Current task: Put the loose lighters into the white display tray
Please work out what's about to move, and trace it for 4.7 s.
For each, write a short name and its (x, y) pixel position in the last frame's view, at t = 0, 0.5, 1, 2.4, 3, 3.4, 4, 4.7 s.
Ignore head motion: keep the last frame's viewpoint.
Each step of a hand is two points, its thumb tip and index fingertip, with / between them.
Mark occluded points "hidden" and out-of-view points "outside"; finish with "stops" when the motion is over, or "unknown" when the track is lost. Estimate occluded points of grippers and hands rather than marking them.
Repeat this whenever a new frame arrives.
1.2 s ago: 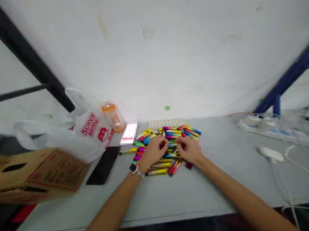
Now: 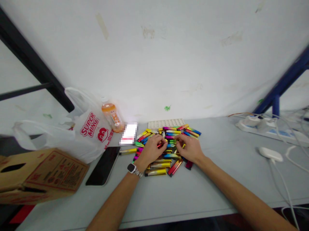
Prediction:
magenta and gold lighter: (171, 132) (171, 131) (173, 128) (177, 139) (177, 139) (177, 139) (173, 133) (164, 117)
right hand: (178, 143)/(174, 140) (171, 139)/(170, 136) (170, 130)/(172, 128) (176, 129)/(174, 144) (177, 131)/(175, 143) (176, 131)/(174, 143) (168, 130)/(169, 131) (164, 116)/(162, 115)

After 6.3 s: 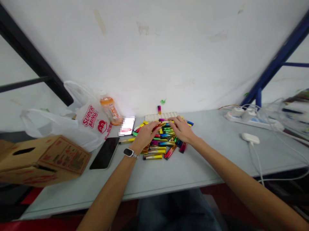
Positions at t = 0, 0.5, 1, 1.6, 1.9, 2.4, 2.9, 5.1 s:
red and gold lighter: (157, 127) (162, 136) (167, 135) (167, 136) (166, 135) (164, 135) (165, 135) hidden
left hand: (161, 127)/(162, 125) (167, 136)/(165, 134) (166, 142)/(167, 135) (165, 141)/(166, 136) (164, 142)/(165, 135) (161, 141)/(162, 136) (163, 141)/(163, 136) (159, 130)/(158, 135)
right hand: (170, 122)/(167, 120) (168, 133)/(168, 135) (173, 132)/(174, 134) (172, 129)/(171, 130) (170, 129)/(170, 130) (168, 130)/(167, 131) (168, 129)/(167, 129) unknown

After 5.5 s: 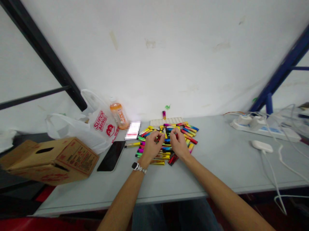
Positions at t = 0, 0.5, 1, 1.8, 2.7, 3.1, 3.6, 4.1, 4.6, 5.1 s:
red and gold lighter: (175, 133) (174, 133) (173, 137) (169, 115) stops
blue and gold lighter: hidden hidden hidden hidden hidden hidden (166, 133) (175, 133) (180, 133) (178, 134)
left hand: (164, 135)/(164, 140) (164, 135)/(164, 140) (164, 135)/(164, 140) (166, 138)/(164, 143) (168, 143)/(167, 140) (167, 143)/(166, 140) (165, 137)/(166, 134) (164, 134)/(164, 131) (166, 134)/(166, 137) (167, 135)/(167, 138)
right hand: (170, 133)/(172, 137) (171, 134)/(171, 137) (170, 133)/(173, 135) (169, 112)/(170, 112) (167, 112)/(166, 113) (168, 119)/(168, 110) (164, 134)/(166, 136) (169, 131)/(173, 139) (175, 130)/(176, 137) (172, 132)/(177, 139)

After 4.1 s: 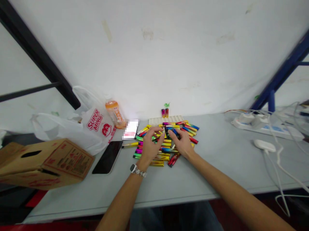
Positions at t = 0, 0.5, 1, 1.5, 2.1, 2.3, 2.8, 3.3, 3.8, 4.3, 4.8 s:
blue and gold lighter: (175, 133) (181, 133) (179, 135) (180, 134) (179, 135) (177, 135) (174, 124) (160, 114) stops
blue and gold lighter: hidden hidden hidden hidden hidden hidden (172, 152) (169, 149) (169, 148) (169, 148) (168, 137)
left hand: (164, 134)/(164, 131) (165, 135)/(166, 138) (167, 135)/(166, 139) (167, 135)/(167, 139) (168, 136)/(167, 140) (167, 137)/(167, 140) (177, 157)/(173, 151) (174, 153)/(171, 150) (174, 153)/(171, 149) (175, 150)/(173, 148) (166, 135)/(165, 142)
right hand: (169, 131)/(173, 139) (175, 130)/(177, 137) (172, 132)/(177, 139) (173, 131)/(178, 139) (174, 133)/(178, 139) (171, 132)/(175, 138) (167, 124)/(167, 122) (161, 113)/(158, 112) (161, 112)/(158, 111) (176, 118)/(172, 115) (185, 122)/(181, 122)

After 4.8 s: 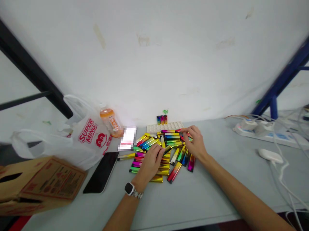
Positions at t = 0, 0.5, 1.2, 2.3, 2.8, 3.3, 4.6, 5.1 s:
blue and gold lighter: (167, 150) (164, 145) (160, 144) (177, 141) (176, 141) (176, 142) (171, 122) (169, 119)
left hand: (164, 148)/(164, 155) (161, 145)/(161, 152) (163, 146)/(164, 145) (167, 142)/(169, 142) (169, 143)/(170, 147) stops
right hand: (184, 132)/(180, 132) (188, 137)/(184, 137) (180, 160)/(176, 158) (176, 130)/(175, 144) (176, 132)/(173, 145) (175, 132)/(173, 146) (170, 117)/(171, 117) (170, 116)/(169, 116)

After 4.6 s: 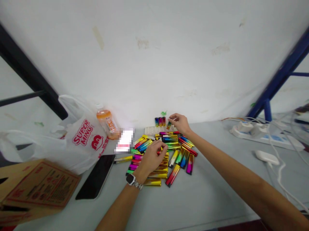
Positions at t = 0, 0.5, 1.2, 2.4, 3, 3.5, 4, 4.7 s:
blue and gold lighter: hidden hidden hidden (171, 133) (175, 140) (173, 142) (171, 140) (169, 140)
right hand: (169, 119)/(169, 119) (168, 118)/(168, 119) (169, 125)/(167, 116) (166, 132)/(169, 134) (173, 131)/(172, 144) (172, 132)/(170, 144) (164, 138)/(168, 143) (164, 138)/(164, 136)

